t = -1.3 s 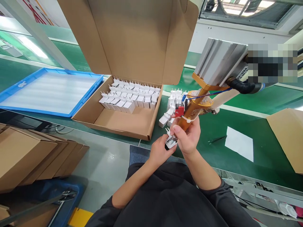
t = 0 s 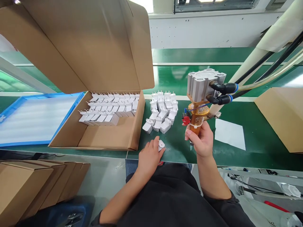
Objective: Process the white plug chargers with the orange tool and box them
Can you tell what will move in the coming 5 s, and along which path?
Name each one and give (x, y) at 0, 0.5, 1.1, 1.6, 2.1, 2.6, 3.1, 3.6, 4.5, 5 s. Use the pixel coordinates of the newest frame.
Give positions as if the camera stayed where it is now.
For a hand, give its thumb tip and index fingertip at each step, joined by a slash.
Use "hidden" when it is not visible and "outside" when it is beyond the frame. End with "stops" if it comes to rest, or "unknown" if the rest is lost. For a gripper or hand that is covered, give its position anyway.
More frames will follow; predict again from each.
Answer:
orange pneumatic glue dispenser: (199, 110) (220, 120) (214, 118) (215, 117) (204, 113) (191, 111) (163, 107) (167, 108) (168, 105) (172, 103)
white plug charger: (161, 145) (195, 127) (190, 131) stops
white plug charger: (165, 127) (165, 127) (165, 127) (171, 130) (157, 147) (162, 149) (155, 156) (155, 156) (159, 154) (156, 148)
left hand: (162, 147)/(157, 139) (194, 130)/(192, 120) (168, 126)/(167, 115) (171, 133)/(173, 123) (157, 146)/(154, 133) (168, 153)/(164, 145) (162, 156)/(159, 148) (164, 158)/(160, 148) (170, 154)/(164, 147) (162, 151)/(158, 146)
right hand: (186, 131)/(190, 126) (207, 138)/(211, 137) (203, 137)/(207, 136) (202, 137)/(206, 134) (190, 137)/(194, 130) (176, 138)/(182, 131) (140, 141)/(157, 135) (150, 135)/(162, 136) (143, 136)/(154, 134) (155, 135)/(163, 128)

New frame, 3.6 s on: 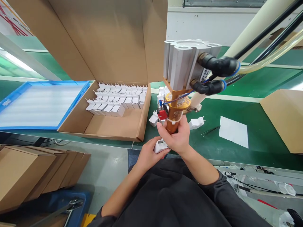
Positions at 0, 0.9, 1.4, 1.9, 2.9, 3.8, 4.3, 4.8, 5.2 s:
orange pneumatic glue dispenser: (178, 99) (180, 95) (185, 93) (205, 97) (219, 103) (234, 113) (229, 111) (208, 103) (200, 101)
white plug charger: (161, 146) (163, 145) (160, 139) (159, 136) (165, 136) (203, 115) stops
white plug charger: (178, 111) (178, 111) (178, 111) (178, 111) (178, 111) (180, 105) (175, 128) (163, 141) (164, 140)
left hand: (169, 149)/(165, 140) (174, 147)/(168, 140) (166, 143)/(162, 138) (165, 138)/(161, 130) (167, 140)/(164, 131) (184, 113)/(190, 102) (174, 132)/(180, 118) (160, 141)/(162, 136) (161, 140)/(159, 131)
right hand: (159, 124)/(171, 126) (153, 125)/(164, 124) (166, 124)/(172, 119) (181, 119)/(190, 117) (199, 123)/(206, 120) (214, 128)/(220, 126) (208, 128)/(214, 124) (189, 125)/(194, 122) (180, 126)/(187, 123)

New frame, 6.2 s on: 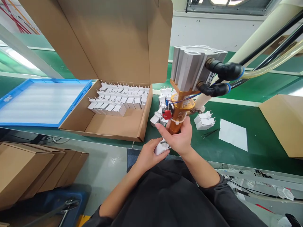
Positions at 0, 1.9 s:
orange pneumatic glue dispenser: (183, 100) (201, 100)
white plug charger: (162, 148) (155, 141)
left hand: (168, 151)/(166, 142) (113, 156)/(112, 152)
right hand: (158, 125)/(172, 125) (183, 123)/(199, 114)

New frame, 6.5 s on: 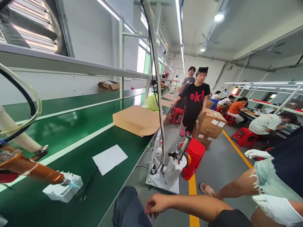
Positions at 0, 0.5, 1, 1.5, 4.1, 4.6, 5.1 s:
orange pneumatic glue dispenser: (12, 160) (12, 160) (37, 167) hidden (48, 152) stops
black tweezers: (89, 186) (89, 186) (89, 186) (89, 186) (89, 186) (89, 186) outside
right hand: (150, 214)/(148, 215) (127, 168)/(126, 161) (66, 187)/(68, 170) unknown

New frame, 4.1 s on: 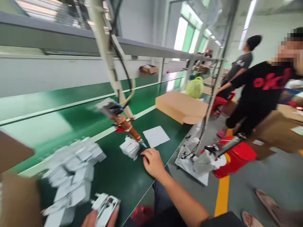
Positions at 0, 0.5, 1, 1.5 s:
white plug charger: hidden (104, 220) (110, 217) (112, 222)
black tweezers: (137, 165) (137, 165) (133, 209) outside
right hand: (142, 159)/(137, 156) (147, 159)/(139, 157) (144, 202)/(137, 203) outside/(113, 225)

